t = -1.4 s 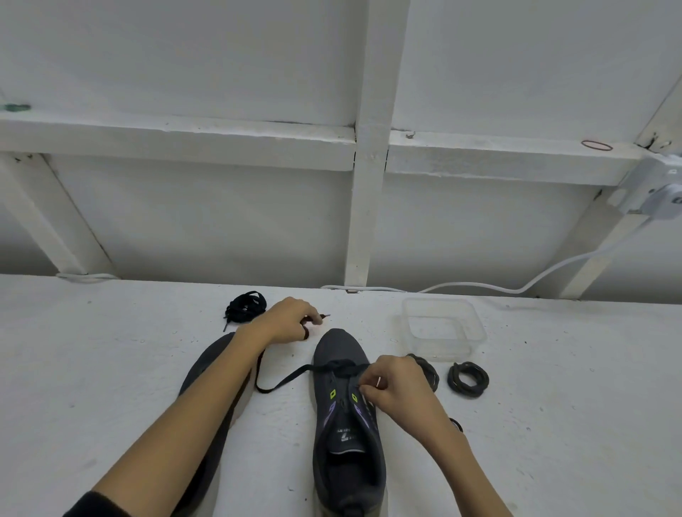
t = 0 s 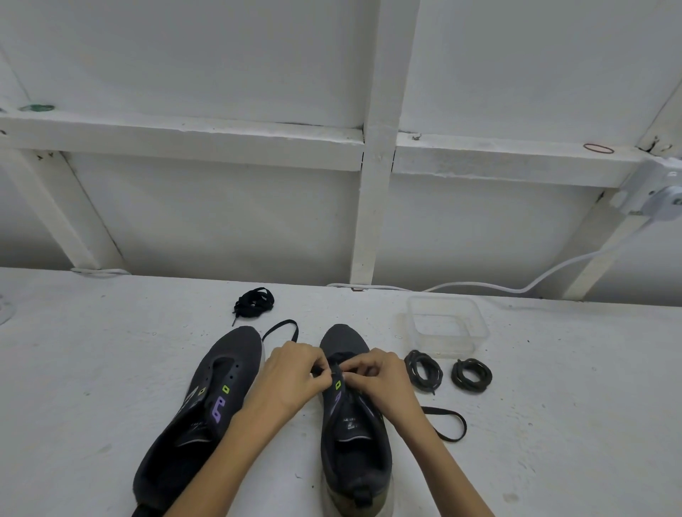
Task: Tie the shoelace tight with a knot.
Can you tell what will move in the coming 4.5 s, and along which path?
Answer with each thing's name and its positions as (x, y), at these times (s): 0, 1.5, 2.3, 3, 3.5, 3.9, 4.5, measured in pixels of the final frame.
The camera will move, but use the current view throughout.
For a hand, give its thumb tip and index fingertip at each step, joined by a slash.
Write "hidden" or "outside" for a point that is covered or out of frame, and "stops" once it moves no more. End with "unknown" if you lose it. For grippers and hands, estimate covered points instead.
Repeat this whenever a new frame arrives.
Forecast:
long flat black shoelace: (339, 368) (352, 374) (350, 361) (344, 359) (362, 358) (356, 333) (367, 359)
left hand: (329, 368)/(329, 373) (349, 376)/(352, 366) (340, 359)/(340, 367) (341, 361)/(339, 345) (366, 354)/(372, 344) (369, 364)/(372, 359) (362, 354)/(368, 353)
right hand: (333, 374)/(332, 366) (359, 381)/(359, 371) (370, 378)/(365, 366) (346, 364)/(337, 351) (354, 362)/(343, 357) (363, 299)/(359, 295) (348, 341)/(368, 354)

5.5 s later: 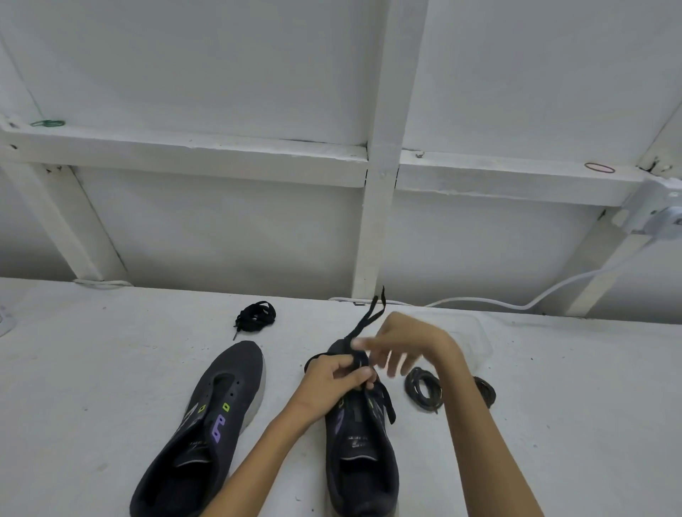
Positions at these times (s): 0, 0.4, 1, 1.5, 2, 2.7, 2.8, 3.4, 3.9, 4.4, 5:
long flat black shoelace: (360, 345) (363, 342) (364, 342) (359, 342) (358, 340) (360, 370) (359, 377) (372, 376) (369, 372) (366, 380) (359, 381)
left hand: (369, 368)/(372, 377) (372, 389)/(374, 379) (369, 344)/(368, 354) (377, 385)/(370, 354) (378, 393)/(372, 363) (303, 360)/(303, 341) (269, 365)/(273, 353) (358, 348)/(352, 328) (348, 330)/(353, 332) (322, 363)/(338, 356) (325, 382)/(332, 383)
right hand: (353, 342)/(376, 362) (358, 314)/(366, 324) (353, 337)/(370, 363) (350, 346)/(358, 357) (346, 313)/(349, 324) (412, 378)/(404, 345) (434, 403)/(423, 372) (401, 324)/(395, 321) (385, 323)/(384, 326) (386, 358)/(382, 351) (391, 406)/(387, 408)

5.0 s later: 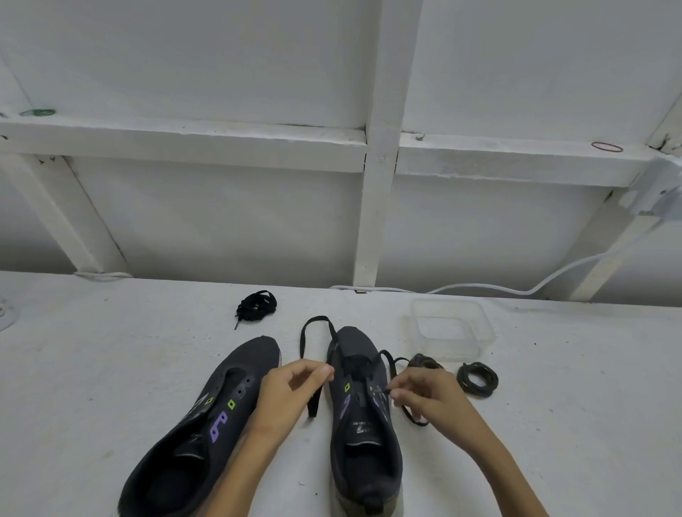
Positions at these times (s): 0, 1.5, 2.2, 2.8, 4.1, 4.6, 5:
long flat black shoelace: (360, 368) (354, 366) (348, 362) (347, 364) (359, 366) (362, 367) (365, 368)
left hand: (326, 369)/(333, 370) (338, 387)/(344, 380) (336, 382)/(338, 385) (348, 378)/(341, 382) (360, 366)/(356, 373) (370, 386)/(365, 379) (358, 364)/(358, 373)
right hand: (392, 392)/(388, 394) (384, 388)/(385, 398) (359, 384)/(358, 387) (354, 392)/(346, 389) (377, 387)/(372, 385) (367, 383)/(375, 393) (378, 386)/(375, 377)

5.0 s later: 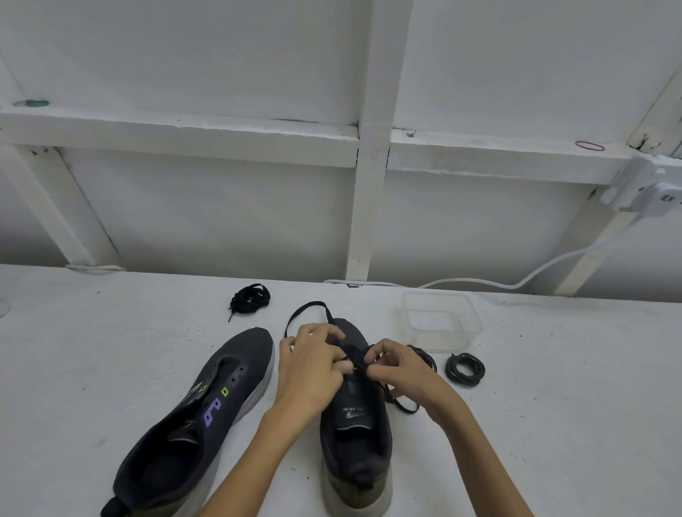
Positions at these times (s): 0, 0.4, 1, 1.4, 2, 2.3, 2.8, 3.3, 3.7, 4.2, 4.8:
long flat black shoelace: (356, 357) (341, 347) (348, 350) (352, 327) (360, 351) (353, 342) (351, 287) (348, 336) (350, 303) (352, 297) (354, 293)
left hand: (350, 353)/(349, 362) (348, 355)/(349, 347) (365, 375)/(355, 333) (371, 374)/(365, 351) (364, 352)/(370, 349) (368, 362)/(371, 355) (367, 362)/(368, 359) (369, 364)/(367, 357) (368, 368)/(368, 357) (376, 374)/(370, 346) (368, 321)/(370, 317)
right hand: (369, 374)/(365, 366) (347, 365)/(348, 365) (349, 356)/(348, 351) (351, 284)/(349, 285) (347, 340)/(358, 355) (346, 326)/(353, 333) (354, 211)/(356, 213) (338, 317)/(345, 328) (346, 238)/(346, 252) (349, 236)/(346, 247) (364, 257)/(355, 246)

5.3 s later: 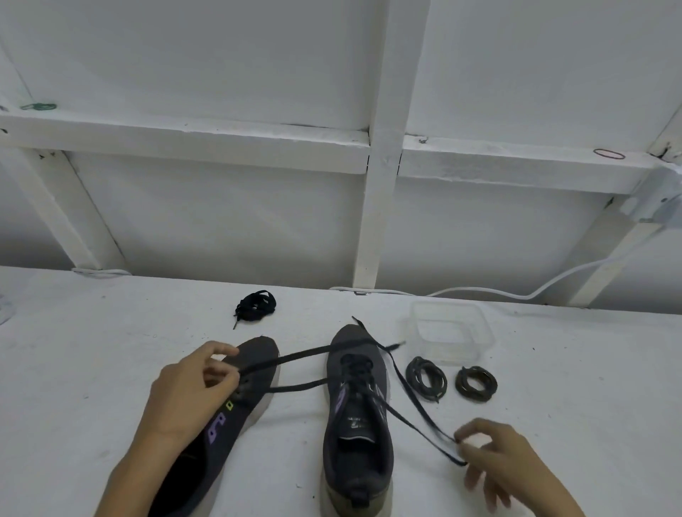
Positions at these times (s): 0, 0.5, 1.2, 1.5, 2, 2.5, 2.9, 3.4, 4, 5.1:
long flat black shoelace: (360, 373) (380, 364) (366, 374) (360, 374) (354, 375) (355, 373) (353, 374) (351, 377) (354, 379) (363, 380)
left hand: (236, 376)/(240, 358) (375, 328)/(370, 319) (306, 384)/(334, 366) (325, 389)/(328, 376) (319, 433)/(331, 397) (325, 387)/(333, 391) (333, 397)/(337, 401) (346, 381)/(340, 385) (350, 386)/(342, 386) (371, 399)/(368, 390)
right hand: (459, 450)/(456, 444) (376, 321)/(375, 323) (390, 343)/(386, 341) (388, 391)/(382, 394) (388, 394)/(382, 395) (383, 397)/(381, 405) (370, 395)/(362, 395) (350, 406)/(345, 406) (348, 404)/(345, 406) (376, 400)/(372, 403)

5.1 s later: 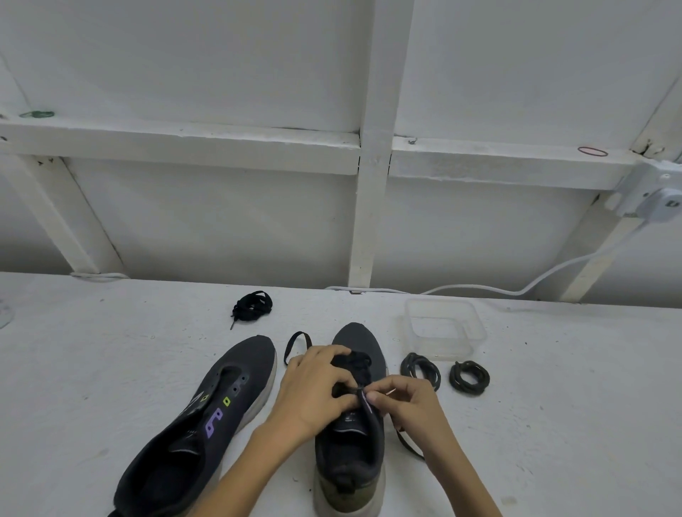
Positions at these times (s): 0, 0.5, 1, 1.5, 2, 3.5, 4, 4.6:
long flat black shoelace: (357, 375) (356, 378) (351, 374) (344, 372) (346, 378) (349, 358) (353, 310) (349, 332)
left hand: (365, 393)/(362, 385) (355, 385)/(361, 386) (349, 383)/(356, 379) (345, 389)/(338, 360) (369, 386)/(365, 357) (361, 371)/(364, 367) (364, 380)/(365, 370) (358, 340)/(365, 341)
right hand: (370, 394)/(366, 397) (367, 393)/(357, 380) (358, 389)/(342, 376) (337, 383)/(334, 377) (341, 379)/(334, 373) (339, 350)/(360, 364) (355, 263)/(354, 263) (346, 313)/(370, 344)

